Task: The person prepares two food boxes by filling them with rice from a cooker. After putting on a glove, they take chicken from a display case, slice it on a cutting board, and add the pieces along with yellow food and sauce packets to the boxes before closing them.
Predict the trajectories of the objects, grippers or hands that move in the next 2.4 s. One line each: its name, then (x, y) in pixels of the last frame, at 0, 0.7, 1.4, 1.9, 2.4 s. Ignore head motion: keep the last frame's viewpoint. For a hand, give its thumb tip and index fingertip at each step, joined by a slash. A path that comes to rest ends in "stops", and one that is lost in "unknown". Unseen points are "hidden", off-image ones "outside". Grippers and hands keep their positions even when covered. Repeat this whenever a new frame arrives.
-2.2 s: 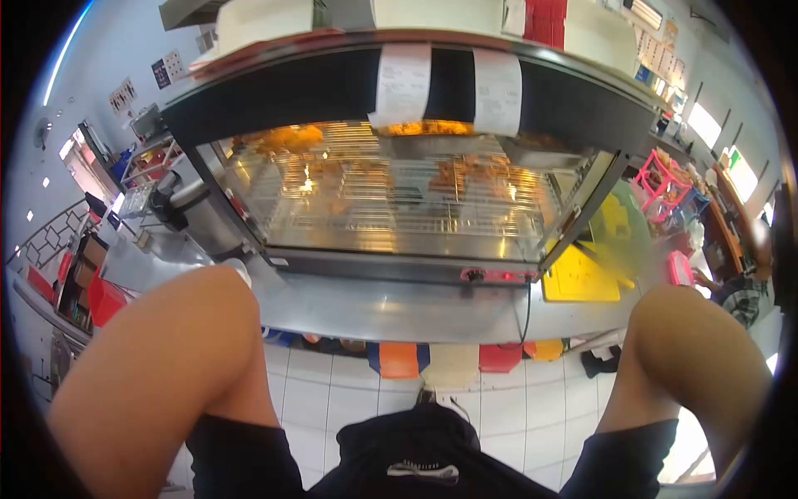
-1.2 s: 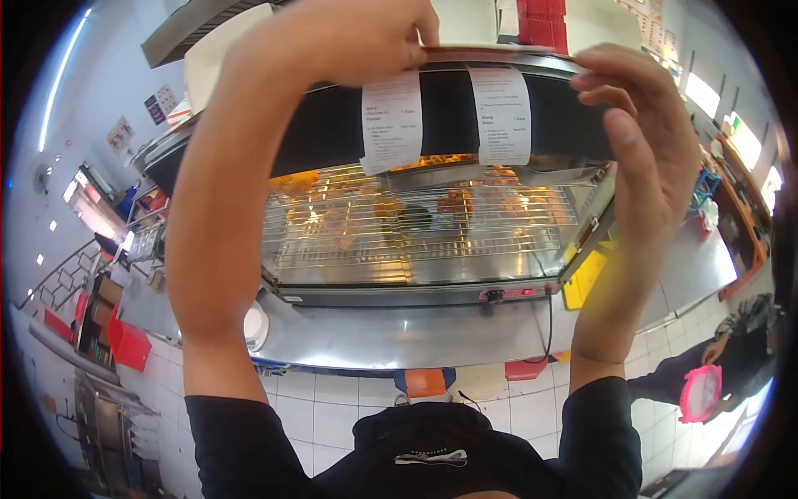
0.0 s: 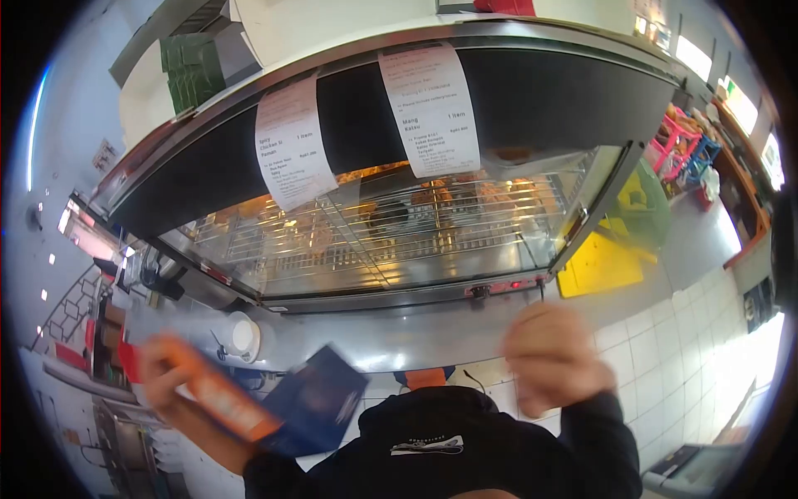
blue and orange food box: (256, 402) (387, 352) (352, 344) (355, 351) (372, 341)
blue and orange food box: hidden (467, 340) (479, 323) (465, 325) (465, 325)
left hand: (182, 366)/(180, 344) (336, 351)/(346, 340) (314, 341)/(307, 331) (328, 347)/(323, 336) (342, 343)/(336, 337)
right hand: (500, 369)/(505, 364) (484, 329)/(479, 323) (444, 356)/(456, 340) (386, 352)/(421, 324) (397, 334)/(411, 335)

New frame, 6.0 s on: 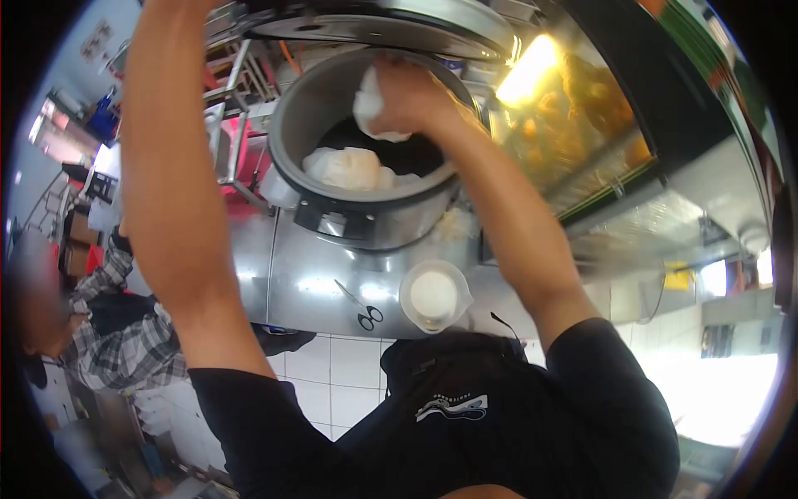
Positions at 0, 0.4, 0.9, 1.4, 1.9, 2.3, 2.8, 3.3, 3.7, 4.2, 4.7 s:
blue and orange food box: hidden (580, 296) (580, 296) (581, 292) (577, 298) (574, 289) (571, 289) (562, 283) (595, 293) (590, 297) (590, 297)
white wrapped rice portion: hidden (546, 337) (577, 303) (581, 304) (596, 322) (586, 305) (581, 301) (571, 296) (576, 300) (583, 304) (583, 304)
white wrapped rice portion: hidden hidden hidden hidden (602, 314) (595, 290) (614, 297) stops
steel rice cooker lid: hidden (465, 115) (463, 194) stops

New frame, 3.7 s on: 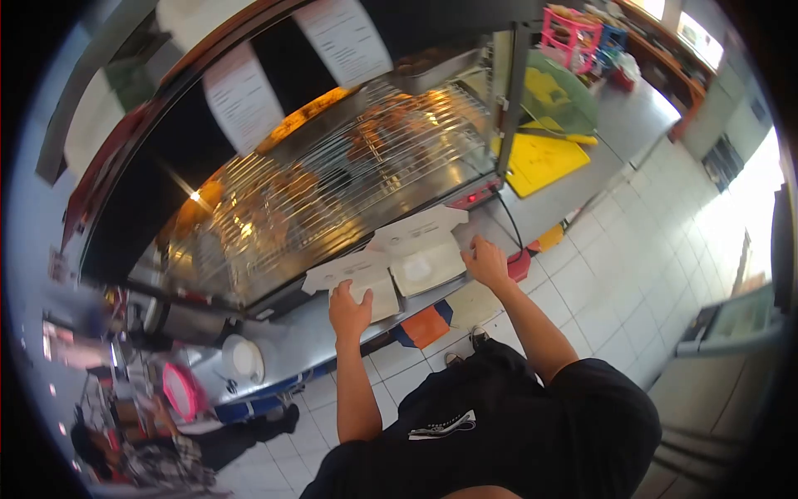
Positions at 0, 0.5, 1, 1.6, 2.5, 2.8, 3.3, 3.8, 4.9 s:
sliding glass display door: (237, 237) (237, 237) (237, 237) (237, 237) (237, 237) (237, 237) (237, 237) (237, 237) (225, 255)
left hand: (371, 293)/(351, 283) (461, 297)/(456, 281) (544, 219)/(533, 212) (545, 179)/(534, 168) (546, 380)/(554, 384) (525, 417)/(526, 423) (454, 428)/(450, 428) (368, 402)/(358, 398) (234, 370)/(227, 360)
right hand: (465, 251)/(475, 244) (527, 207)/(532, 207) (488, 74)/(487, 71) (534, 81)/(525, 88) (537, 361)/(509, 370) (516, 402)/(476, 413) (386, 413)/(365, 443) (255, 373)/(242, 422) (187, 299)/(182, 293)

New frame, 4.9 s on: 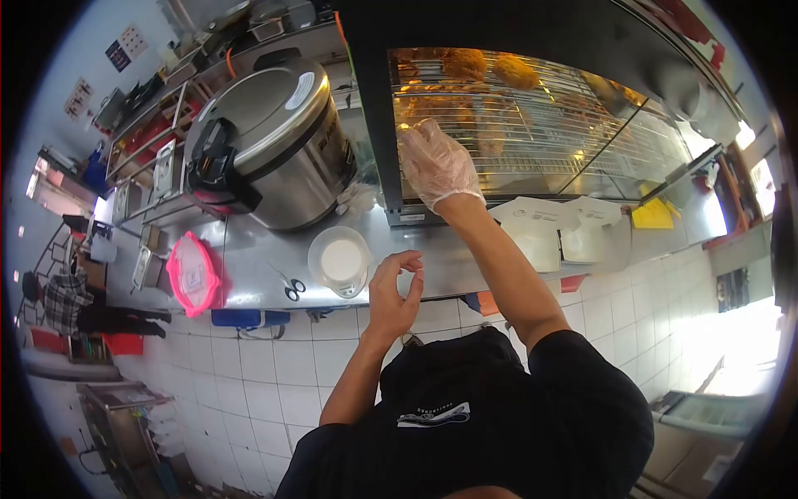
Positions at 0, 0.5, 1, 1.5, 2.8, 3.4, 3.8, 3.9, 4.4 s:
sliding glass display door: (499, 131) (586, 141) (602, 153) (602, 153) (602, 153) (602, 153) (602, 153) (602, 153) (599, 166)
fried chicken piece: (515, 70) (515, 70) (523, 68) (529, 63) (507, 48) (516, 96) (596, 213) (624, 234) (658, 214)
left hand: (419, 270)/(418, 253) (402, 276)/(402, 260) (398, 276)/(399, 261) (388, 282)/(388, 269) (373, 297)/(368, 285) (404, 294)/(404, 280) (467, 274)/(468, 259) (492, 255)/(493, 236) (534, 152)/(523, 142)
right hand: (408, 145)/(405, 133) (501, 139)/(507, 121) (496, 64)/(509, 36) (504, 34)/(515, 13) (471, 36)/(475, 27) (509, 98)/(532, 84) (604, 221)/(610, 198) (631, 238)/(635, 221) (657, 208)/(663, 209)

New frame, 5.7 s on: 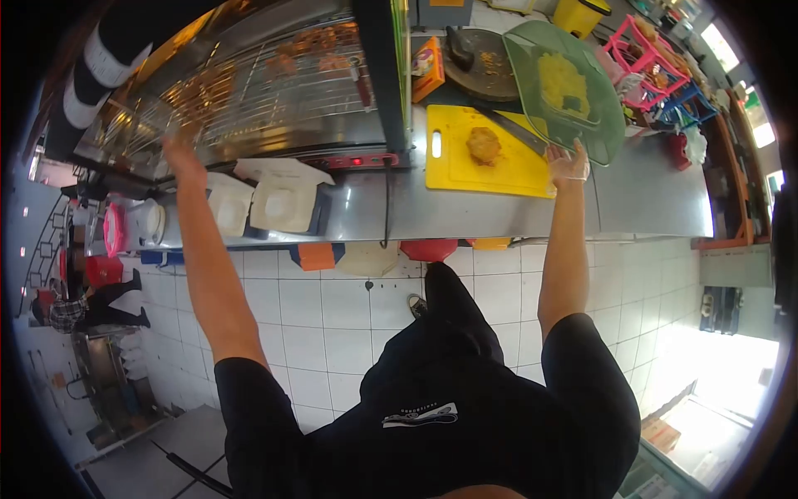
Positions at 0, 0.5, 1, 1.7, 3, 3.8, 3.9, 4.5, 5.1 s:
sliding glass display door: (218, 106) (204, 119) hidden hidden hidden hidden hidden hidden hidden
fried chicken piece: (484, 146) (484, 146) (484, 146) (484, 146) (478, 139) (487, 143) (487, 143) (481, 148) (496, 162)
green plastic food cover: (565, 90) (577, 77) (586, 59) (547, 5) (499, 57) stops
yellow-handled knife: (521, 135) (521, 135) (521, 135) (521, 135) (521, 135) (539, 158) (539, 151) (547, 141) (547, 141)
left hand: (162, 130)/(177, 124) (162, 153)/(164, 135) (151, 137)/(169, 132) (263, 222)/(258, 217) (453, 195)/(452, 191) (474, 165)/(445, 158) (471, 173)/(445, 165) (473, 152)/(456, 137) (488, 152)/(474, 137)
right hand: (574, 136)/(566, 140) (589, 131)/(583, 126) (605, 102)/(602, 84) (541, 44)/(538, 19) (470, 121)/(463, 117) (564, 185)/(561, 165) (558, 173)/(556, 154) (468, 152)/(470, 126) (495, 163)/(498, 136)

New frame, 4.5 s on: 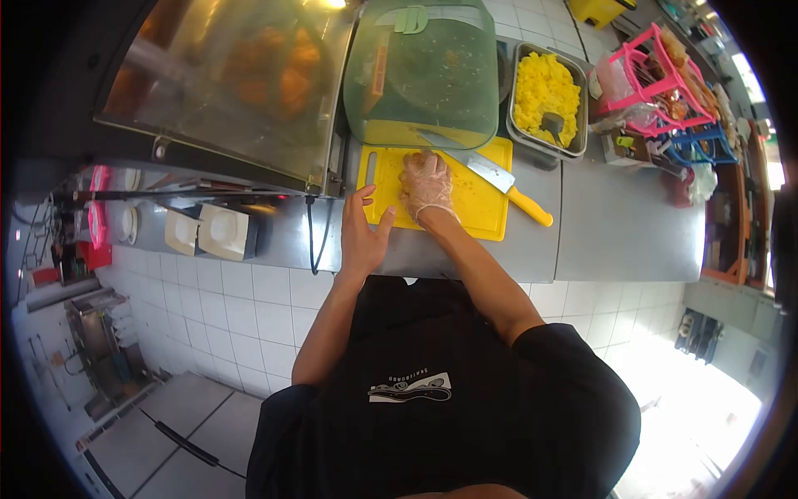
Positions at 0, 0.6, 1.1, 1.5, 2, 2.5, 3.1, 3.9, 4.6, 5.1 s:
fried chicken piece: (421, 177) (436, 196) stops
yellow-handled knife: (501, 182) (501, 182) (495, 178) (487, 211) (447, 193) (447, 199) (455, 189) (453, 181) (457, 179) (457, 170)
left hand: (390, 206)/(373, 185) (408, 206)/(395, 184) (425, 193)/(413, 175) (417, 178)/(407, 159) (394, 150)/(382, 147) (397, 160)/(388, 159) (403, 144)/(397, 156) (400, 151)/(400, 164) (405, 154)/(401, 164) (403, 143)/(400, 156)
right hand: (401, 186)/(408, 154) (429, 204)/(439, 169) (521, 207)/(520, 189) (510, 224)/(512, 220) (477, 198)/(478, 193) (481, 202)/(467, 189) (479, 195)/(482, 189) (491, 178)/(477, 175) (483, 178)/(472, 173) (483, 169)/(484, 167)

